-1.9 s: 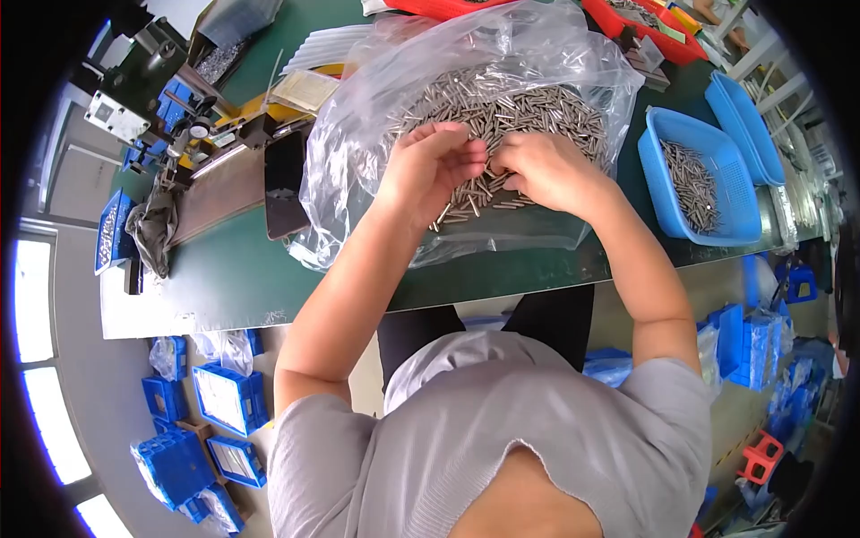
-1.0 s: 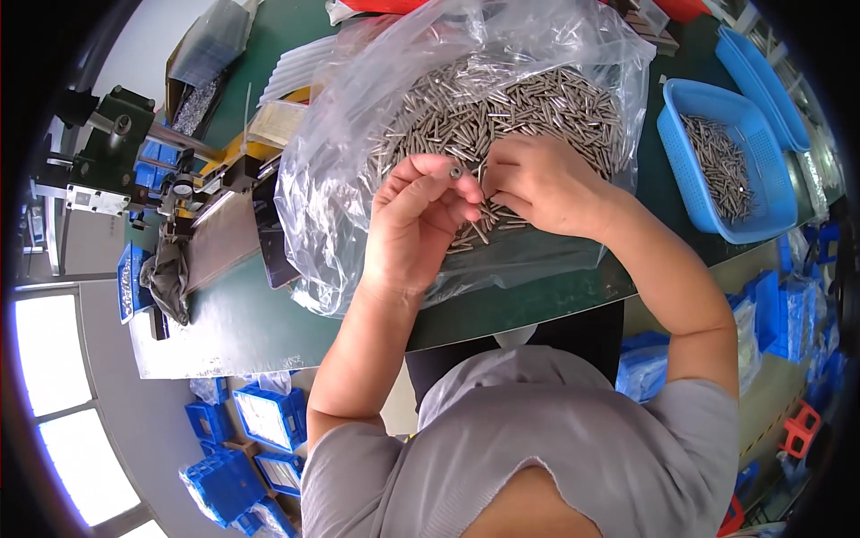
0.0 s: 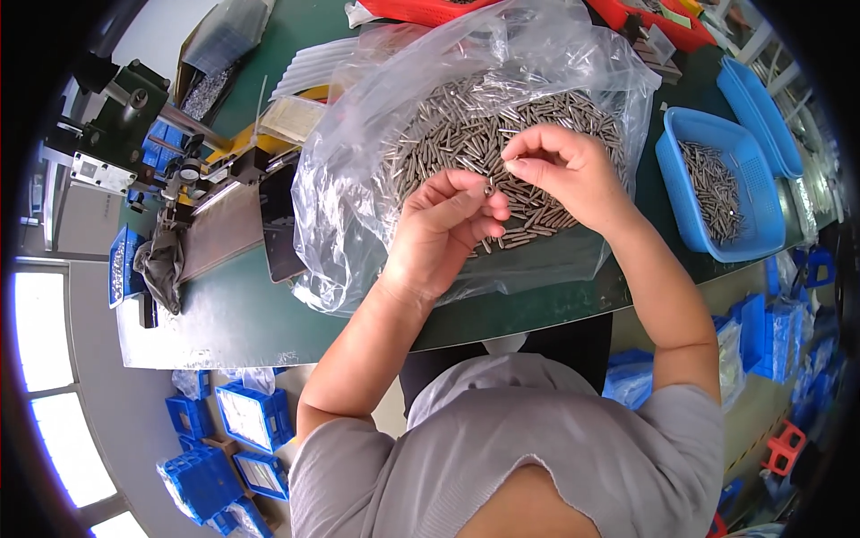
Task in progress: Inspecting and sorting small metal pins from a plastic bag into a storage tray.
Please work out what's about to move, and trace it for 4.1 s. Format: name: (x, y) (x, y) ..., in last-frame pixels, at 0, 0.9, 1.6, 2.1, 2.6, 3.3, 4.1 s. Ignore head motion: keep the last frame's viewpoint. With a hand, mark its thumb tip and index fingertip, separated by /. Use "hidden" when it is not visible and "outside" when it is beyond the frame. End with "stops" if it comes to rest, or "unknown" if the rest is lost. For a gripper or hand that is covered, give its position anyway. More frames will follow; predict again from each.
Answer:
small metal ring gauge: (488, 191) (485, 186) (460, 174) (490, 188) (489, 191) (464, 174) (487, 189)
left hand: (473, 187)/(483, 184) (479, 187)/(482, 188) (445, 171)/(450, 170) (478, 186)/(485, 185) (479, 186)/(484, 188) (446, 172)/(454, 167) (475, 186)/(484, 183)
right hand: (516, 166)/(510, 156) (498, 187)/(497, 186) (492, 191)/(489, 171) (512, 161)/(507, 157) (498, 183)/(499, 183) (495, 190)/(503, 176) (508, 170)/(513, 165)

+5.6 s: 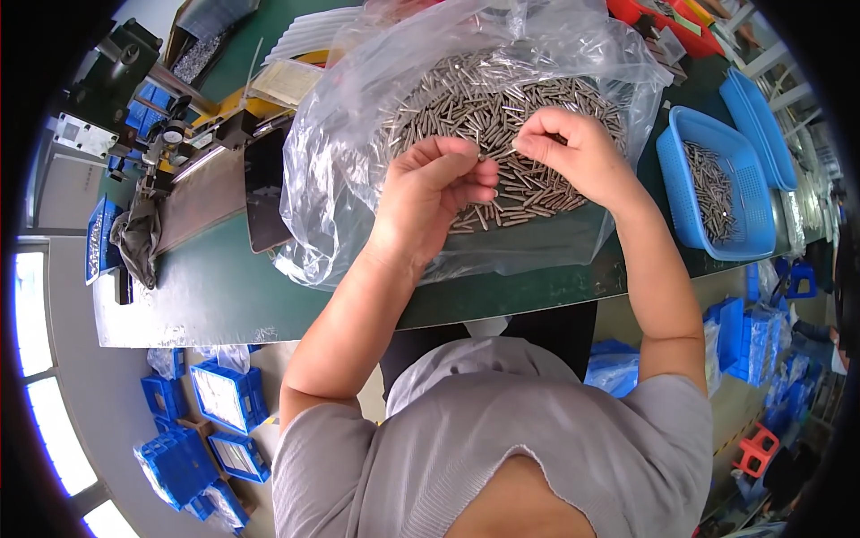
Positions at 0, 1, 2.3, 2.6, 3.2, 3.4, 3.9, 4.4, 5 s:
small metal ring gauge: (481, 157) (481, 158) (472, 148) (471, 149) (493, 170) (494, 169) (499, 172) (477, 154) (472, 148)
small metal pin: (511, 147) (531, 111) hidden hidden hidden hidden hidden hidden hidden
small metal pin: hidden hidden hidden hidden (505, 177) (504, 180) (506, 173) (529, 120) hidden
left hand: (464, 150)/(475, 149) (467, 153)/(476, 154) (456, 141)/(463, 143) (456, 141)/(463, 143) (483, 161)/(491, 160) (486, 163)/(493, 158) (490, 166)/(497, 163) (467, 147)/(475, 148) (457, 140)/(467, 139)
right hand: (519, 151)/(525, 149) (543, 110)/(538, 125) (521, 195)/(516, 181) (525, 192)/(520, 179) (521, 185)/(526, 193) (520, 179)/(525, 193) (516, 171)/(520, 180) (533, 126)/(530, 136) (500, 193)/(507, 188)

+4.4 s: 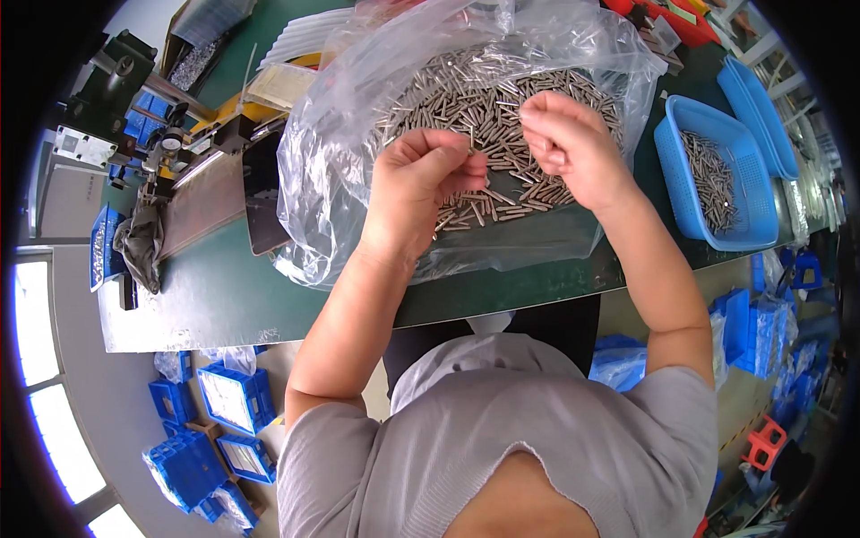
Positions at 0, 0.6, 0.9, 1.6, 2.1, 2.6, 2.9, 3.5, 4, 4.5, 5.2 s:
small metal ring gauge: (470, 151) (465, 145) (463, 143) (484, 159) (473, 148) (459, 140) (460, 138) (483, 163) (487, 159) (469, 155) (467, 144)
small metal pin: hidden hidden hidden (488, 145) (525, 109) hidden hidden hidden hidden hidden hidden
small metal pin: hidden hidden hidden hidden hidden hidden hidden (497, 167) (494, 159) (679, 101) hidden
left hand: (459, 143)/(468, 145) (450, 137)/(460, 136) (449, 138)/(457, 137) (472, 153)/(481, 152) (456, 145)/(470, 142) (440, 135)/(448, 134) (442, 134)/(452, 132) (475, 155)/(482, 153) (478, 153)/(485, 153) (456, 147)/(461, 145) (453, 137)/(461, 138)
right hand: (525, 120)/(523, 130) (495, 189)/(502, 184) (501, 188)/(505, 181) (504, 128)/(492, 128) (536, 109)/(529, 109) (512, 181)/(511, 172) (511, 181)/(518, 179) (517, 165)/(516, 172) (503, 156)/(504, 160) (682, 105)/(687, 106) (520, 176)/(517, 167)

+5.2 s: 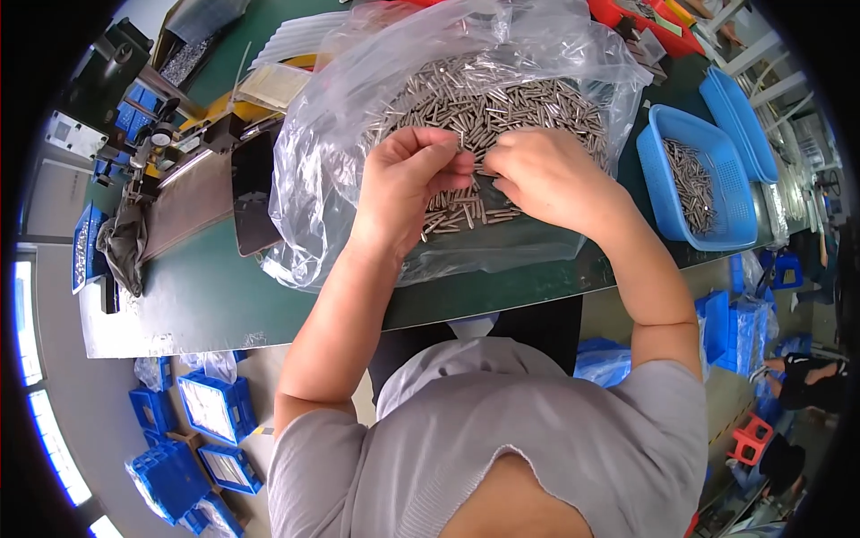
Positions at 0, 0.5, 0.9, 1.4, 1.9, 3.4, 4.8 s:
small metal pin: hidden (489, 151) (479, 153) (515, 112) hidden hidden hidden
right hand: (508, 179)/(506, 170) (502, 155)/(494, 142) (494, 151)/(494, 146) (522, 110)/(520, 123) (501, 173)/(506, 168) (493, 140)/(487, 147) (511, 157)/(509, 156)

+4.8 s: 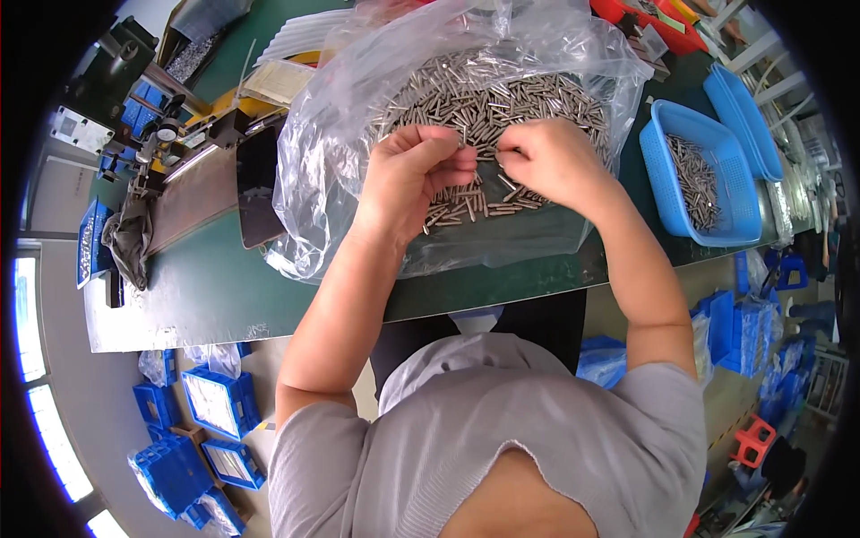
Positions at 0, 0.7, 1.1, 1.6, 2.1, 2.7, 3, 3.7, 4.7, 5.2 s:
small metal pin: (499, 153) (480, 139) (479, 145) (478, 141) hidden hidden hidden hidden hidden hidden
small metal pin: hidden hidden hidden hidden hidden hidden (491, 129) (476, 130) (473, 137) hidden
left hand: (450, 136)/(456, 138) (458, 143)/(470, 142) (459, 143)/(472, 141) (461, 142)/(467, 143) (442, 130)/(449, 131) (432, 123)/(439, 125) (451, 136)/(458, 136) (457, 145)/(473, 139) (460, 137)/(470, 137) (439, 128)/(446, 129)
right hand: (515, 152)/(513, 151) (494, 134)/(489, 133) (493, 143)/(493, 146) (489, 139)/(484, 139) (544, 91)/(539, 101) (488, 164)/(489, 160) (495, 131)/(495, 129) (484, 127)/(478, 121) (483, 130)/(483, 131) (504, 153)/(507, 145)

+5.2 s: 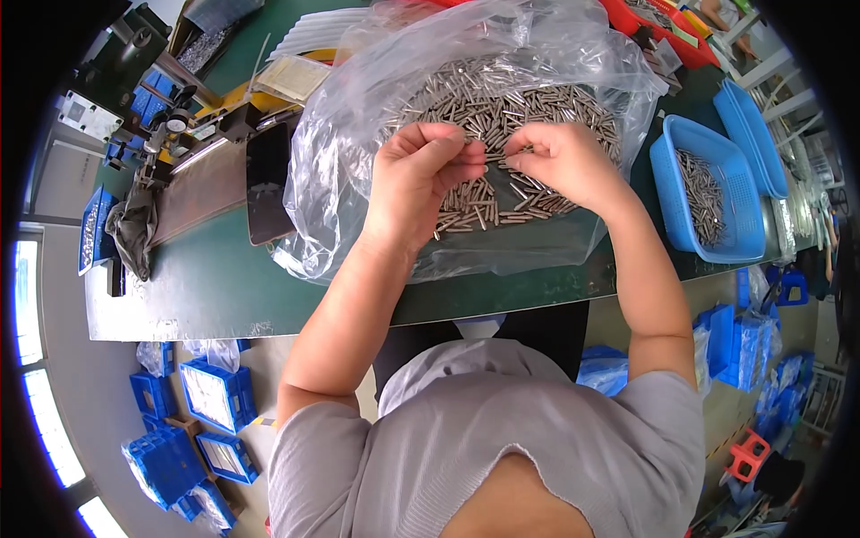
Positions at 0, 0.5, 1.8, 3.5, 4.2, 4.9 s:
small metal ring gauge: (468, 140) (481, 150) (490, 155) (481, 150) (482, 161) (473, 140)
small metal pin: (503, 159) (510, 138) (498, 142) hidden hidden hidden
left hand: (454, 133)/(461, 135) (468, 145)/(478, 144) (479, 147)/(483, 150) (467, 148)/(475, 146) (467, 154)/(477, 151) (456, 135)/(463, 135)
right hand: (517, 161)/(520, 153) (514, 141)/(511, 139) (518, 129)/(511, 134) (504, 131)/(493, 128) (708, 143)/(708, 142) (521, 177)/(521, 171)

